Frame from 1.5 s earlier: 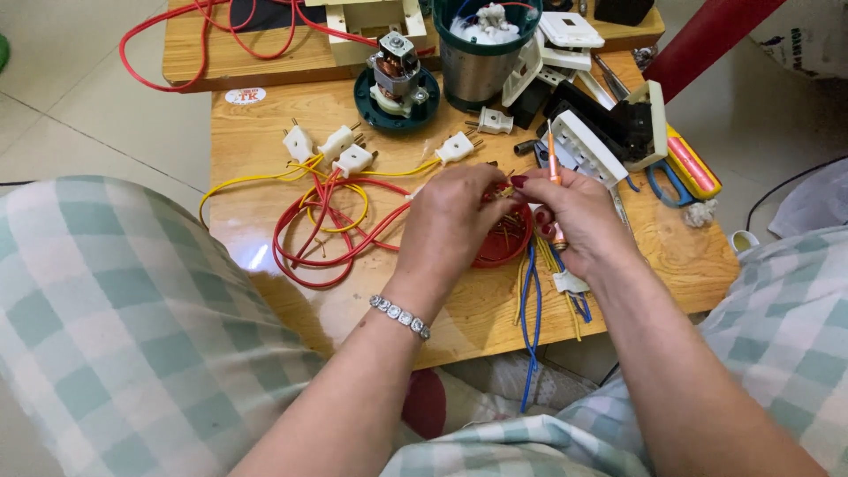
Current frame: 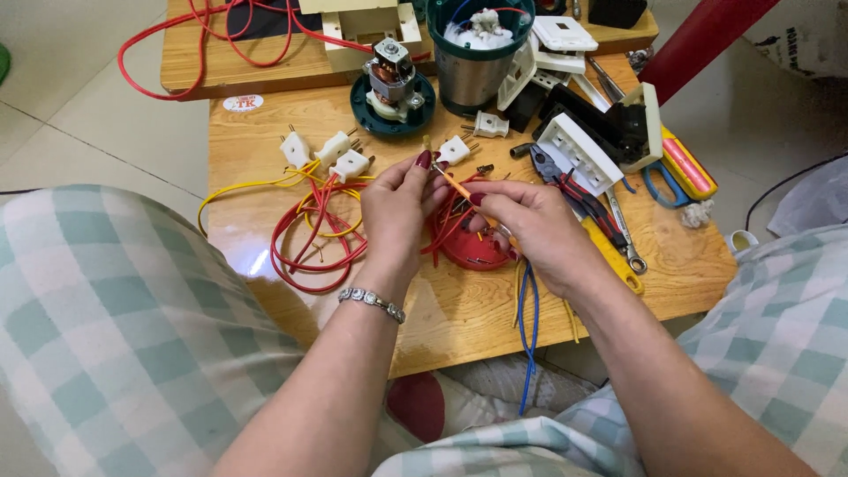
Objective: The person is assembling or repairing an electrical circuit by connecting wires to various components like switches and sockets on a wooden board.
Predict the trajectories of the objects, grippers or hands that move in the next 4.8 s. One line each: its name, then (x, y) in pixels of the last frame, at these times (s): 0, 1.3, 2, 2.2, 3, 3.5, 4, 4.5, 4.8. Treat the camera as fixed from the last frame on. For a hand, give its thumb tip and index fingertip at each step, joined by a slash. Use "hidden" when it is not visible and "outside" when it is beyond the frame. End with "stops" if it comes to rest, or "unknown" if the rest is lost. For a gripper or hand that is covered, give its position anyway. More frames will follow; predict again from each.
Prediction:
small metal plug pin terminal: (429, 154) (448, 162) (448, 161) stops
left hand: (422, 157)/(426, 160) (436, 170)/(446, 164) (439, 174)/(445, 159) stops
right hand: (483, 205)/(468, 182) (483, 216)/(468, 195) (499, 216)/(479, 201) (497, 215)/(478, 192) (499, 213)/(481, 196) (506, 214)/(484, 193) (495, 215)/(481, 191) (493, 208)/(476, 206) (489, 218)/(476, 190)

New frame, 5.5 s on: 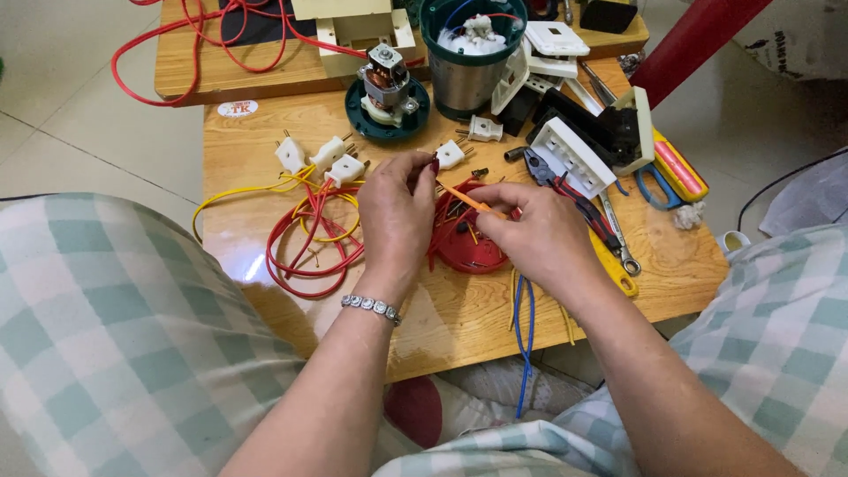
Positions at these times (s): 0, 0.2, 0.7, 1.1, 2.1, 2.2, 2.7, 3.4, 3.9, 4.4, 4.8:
orange tester screwdriver: (474, 203) (465, 198) (468, 200) (478, 201) (502, 185) (494, 187) stops
small metal plug pin terminal: (436, 164) (437, 165) (439, 166) (427, 164) (411, 162) (412, 162) (421, 164) (428, 163) (436, 167) stops
left hand: (428, 173)/(434, 161) (432, 176)/(436, 162) (433, 177)/(439, 165) (430, 175)/(432, 164) (404, 164)/(408, 161) (404, 162)/(408, 159) (415, 165)/(418, 160) (422, 157)/(424, 158) (426, 160)/(431, 158) (423, 161)/(431, 162) (425, 165)/(430, 167)
right hand: (487, 221)/(476, 200) (487, 215)/(471, 201) (490, 214)/(469, 199) (490, 221)/(475, 199) (467, 193)/(471, 203) (464, 204)/(468, 210) (462, 210)/(461, 214) (465, 210)/(462, 215) (465, 204)/(461, 210) (465, 206)/(464, 209) (464, 210)/(464, 203)

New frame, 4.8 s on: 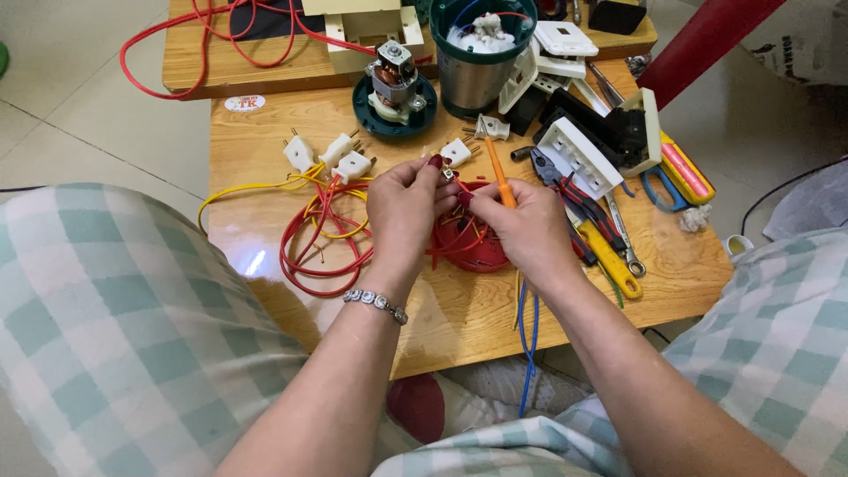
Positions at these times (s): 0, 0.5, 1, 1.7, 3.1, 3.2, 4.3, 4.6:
orange tester screwdriver: (504, 187) (503, 188) (502, 187) (494, 189) (491, 194) (492, 192) (478, 201) (477, 201)
small metal plug pin terminal: (445, 170) (451, 171) (454, 172) (447, 173) (441, 166) (436, 162) stops
left hand: (433, 162)/(438, 164) (439, 166)/(445, 167) (450, 166)/(444, 167) (438, 176)/(437, 168) (428, 159)/(434, 159) (423, 155)/(428, 151) (413, 161)/(417, 155) (419, 155)/(427, 152)
right hand: (472, 207)/(471, 201) (474, 203)/(474, 200) (472, 205)/(475, 200) (467, 210)/(471, 207) (469, 208)/(472, 196) (475, 204)/(475, 189) (483, 217)/(466, 190) (483, 221)/(468, 195)

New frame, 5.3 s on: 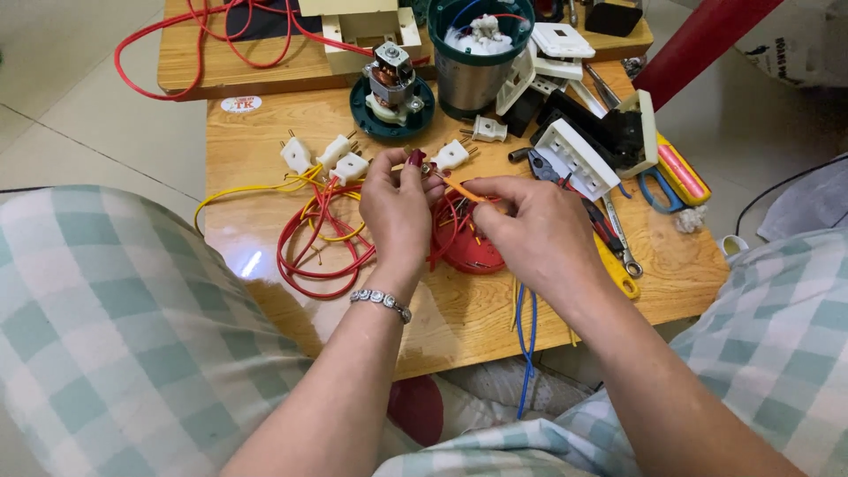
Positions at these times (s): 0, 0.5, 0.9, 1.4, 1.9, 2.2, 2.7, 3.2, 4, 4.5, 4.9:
orange tester screwdriver: (470, 196) (469, 196) (476, 197) (475, 200) (479, 202) (468, 197) (468, 200) (479, 209) (477, 210) (467, 203) (473, 215)
small metal plug pin terminal: (424, 164) (432, 164) (435, 164) (438, 165) (443, 163) stops
left hand: (408, 161)/(416, 154) (419, 161)/(429, 156) (424, 164)/(433, 157) (428, 165)/(440, 161) (431, 163)/(444, 157) (439, 166)/(447, 161) stops
right hand: (488, 216)/(467, 190) (485, 215)/(469, 190) (484, 213)/(470, 190) (482, 213)/(467, 195) (486, 220)/(487, 205) (479, 219)/(474, 212) (488, 216)/(472, 211) (492, 207)/(480, 201) (477, 225)/(471, 205) (466, 216)/(469, 205) (481, 215)/(465, 210)

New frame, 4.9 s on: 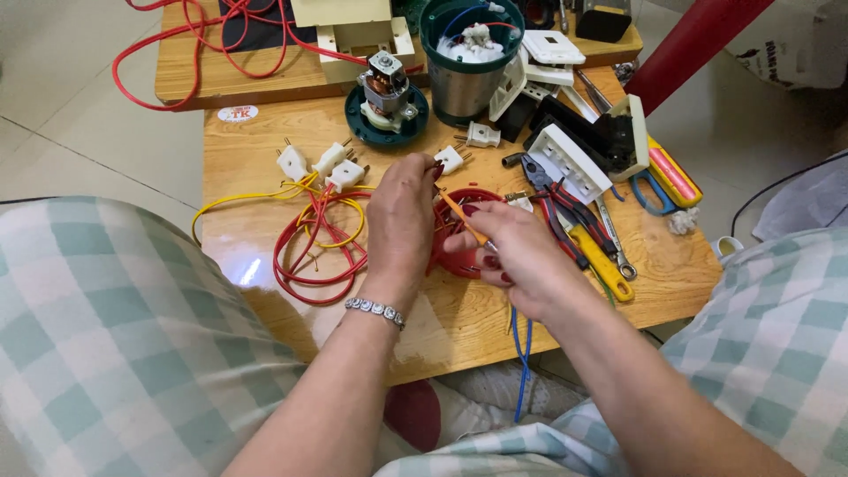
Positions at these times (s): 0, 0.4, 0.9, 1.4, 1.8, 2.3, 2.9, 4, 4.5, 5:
right hand: (473, 219)/(458, 214) (468, 224)/(459, 211) (477, 213)/(470, 211) (468, 219)/(454, 210) (466, 231)/(457, 207) (463, 215)/(456, 212) (466, 221)/(457, 212) (468, 211)/(482, 214) (465, 231)/(454, 210) (469, 213)/(458, 207)

